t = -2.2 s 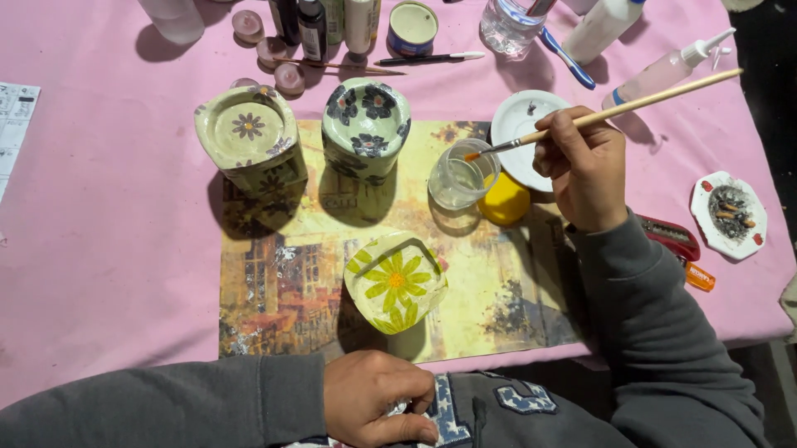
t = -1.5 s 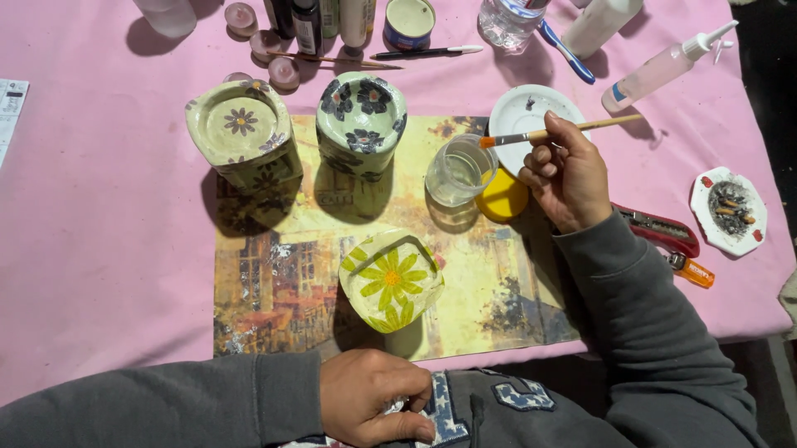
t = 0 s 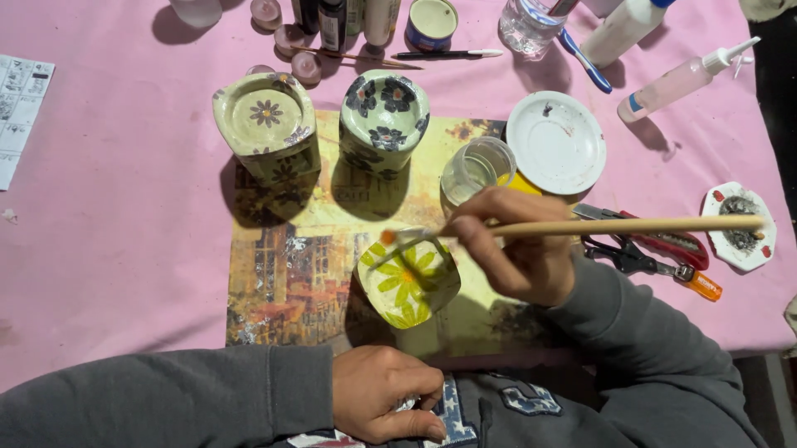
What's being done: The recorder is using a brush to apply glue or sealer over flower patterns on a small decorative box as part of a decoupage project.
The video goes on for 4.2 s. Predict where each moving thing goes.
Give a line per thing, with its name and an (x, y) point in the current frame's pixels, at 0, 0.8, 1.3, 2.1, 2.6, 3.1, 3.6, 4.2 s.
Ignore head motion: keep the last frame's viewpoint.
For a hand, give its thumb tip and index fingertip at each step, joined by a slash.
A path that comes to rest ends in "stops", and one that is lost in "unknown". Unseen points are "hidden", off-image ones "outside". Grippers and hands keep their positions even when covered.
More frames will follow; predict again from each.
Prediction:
long wooden paintbrush with orange bristles: (574, 228) (619, 215) (630, 242) (622, 273) (603, 300) (593, 189) (587, 255) (574, 213)
right hand: (464, 220)/(458, 225) (513, 204)/(507, 215) (489, 226)/(499, 245) (487, 245)/(496, 253) (467, 270)/(492, 290) (484, 201)/(477, 210) (457, 269)/(466, 248) (467, 244)/(460, 237)

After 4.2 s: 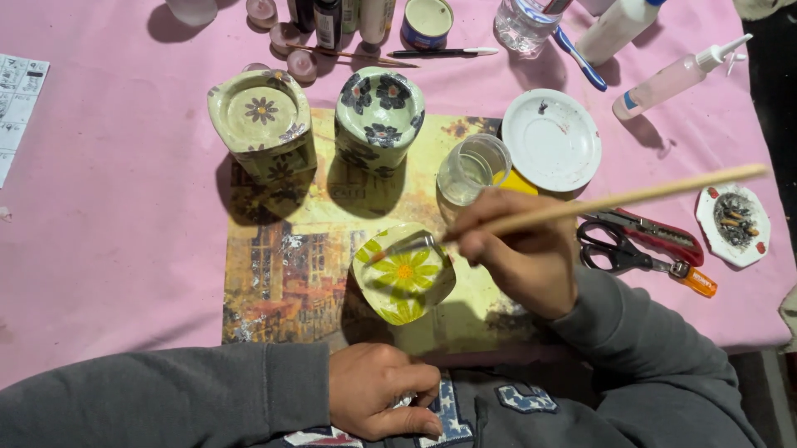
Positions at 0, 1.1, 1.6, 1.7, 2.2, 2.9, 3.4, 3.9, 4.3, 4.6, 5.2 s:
long wooden paintbrush with orange bristles: (569, 209) (561, 201) (571, 235) (597, 231) (526, 226) (567, 249) (530, 264) (562, 228) (523, 211) (533, 223) (644, 131)
right hand: (463, 241)/(457, 234) (461, 223)/(453, 222) (453, 227)/(449, 227) (462, 233)/(456, 239) (427, 246)/(422, 239) (447, 271)/(448, 273) (417, 286)/(420, 280) (444, 273)/(448, 280) (434, 258)/(431, 261) (440, 264)/(436, 265) (558, 144)/(546, 158)

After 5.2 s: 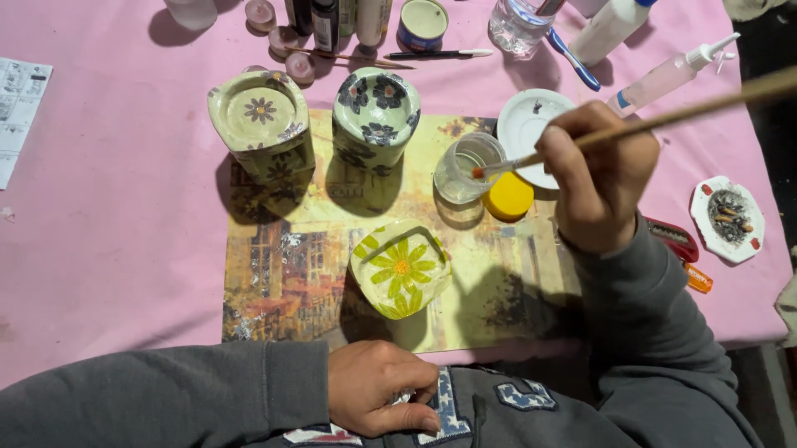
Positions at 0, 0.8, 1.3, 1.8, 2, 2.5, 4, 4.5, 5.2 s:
long wooden paintbrush with orange bristles: (641, 126) (562, 107) (600, 110) (573, 119) (561, 122) (564, 123) (562, 122) (572, 126) (590, 122)
right hand: (556, 139)/(545, 154) (493, 143)/(499, 142) (551, 125)/(544, 127) (566, 103)/(555, 128) (558, 114)/(550, 123) (561, 104)/(550, 130) (556, 107)/(546, 131) (557, 126)/(545, 131) (565, 127)/(550, 142)

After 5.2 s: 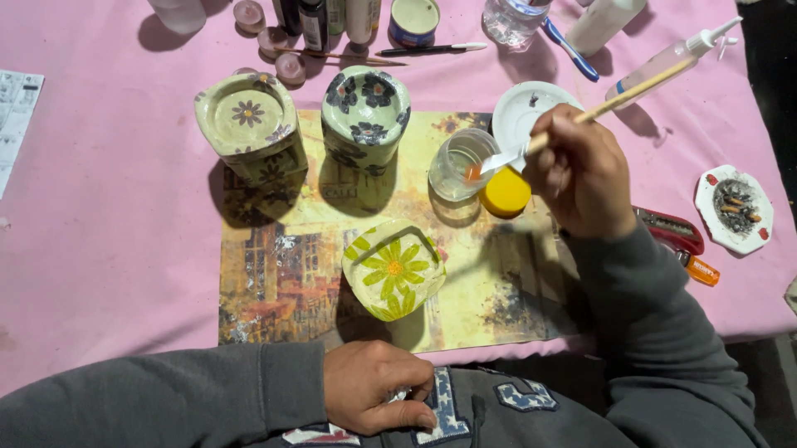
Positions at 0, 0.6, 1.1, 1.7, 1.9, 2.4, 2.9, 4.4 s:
long wooden paintbrush with orange bristles: (583, 117) (521, 143) (501, 156) (547, 166) (557, 183) (535, 249) (541, 319) (542, 215)
right hand: (558, 123)/(543, 139) (442, 217)/(450, 222) (400, 257)/(405, 255) (432, 232)/(436, 235) (435, 230)/(436, 230) (421, 262)/(423, 256) (423, 278)/(425, 267) (437, 243)/(461, 248)

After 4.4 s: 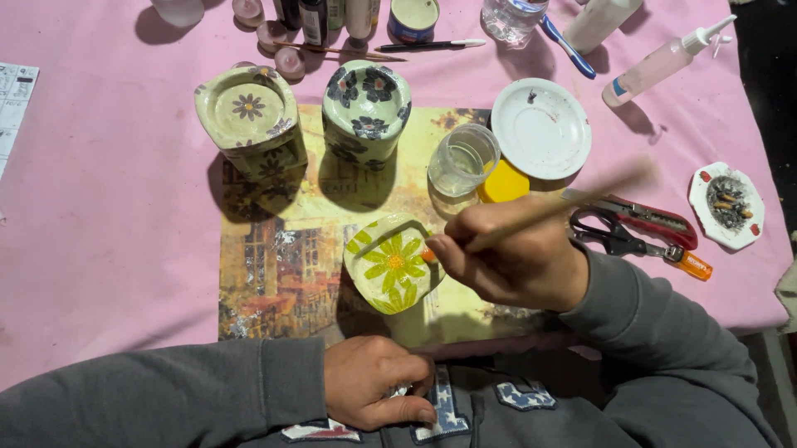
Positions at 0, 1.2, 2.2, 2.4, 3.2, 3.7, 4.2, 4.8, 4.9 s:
long wooden paintbrush with orange bristles: (540, 212) (505, 165) (502, 161) (468, 138) (516, 215) (544, 234) (608, 245) (516, 114) (533, 105)
right hand: (436, 240)/(460, 245) (407, 225)/(446, 237) (410, 235)/(431, 244) (400, 216)/(412, 234) (415, 261)/(418, 256) (443, 273)/(443, 270) (486, 265)/(485, 266) (467, 141)/(476, 140) (478, 132)/(482, 134)

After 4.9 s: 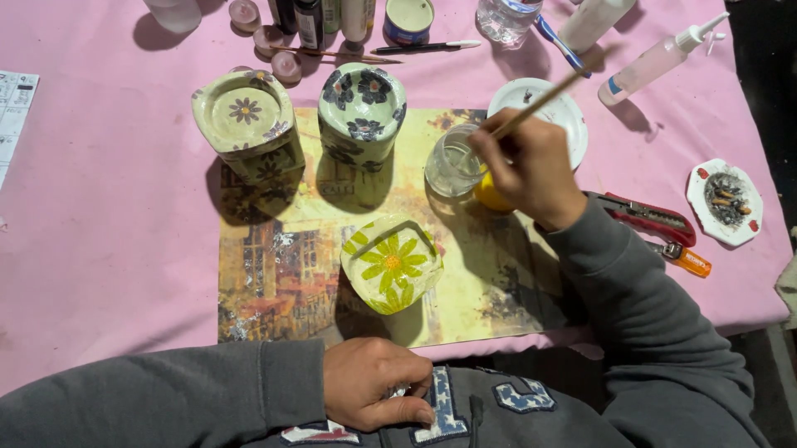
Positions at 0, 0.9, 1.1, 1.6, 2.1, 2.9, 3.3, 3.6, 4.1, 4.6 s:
long wooden paintbrush with orange bristles: (529, 109) (583, 143) (570, 141) (558, 141) (575, 150) (521, 206) (506, 190) (503, 191) (539, 199) (605, 236)
right hand: (476, 137)/(480, 139) (553, 133)/(551, 147) (559, 125)/(538, 144) (545, 139)/(532, 138) (564, 137)/(548, 146) (441, 245)/(440, 251) (435, 231)/(437, 241) (432, 241)/(436, 251) (450, 255)/(451, 261) (484, 262)/(488, 264)

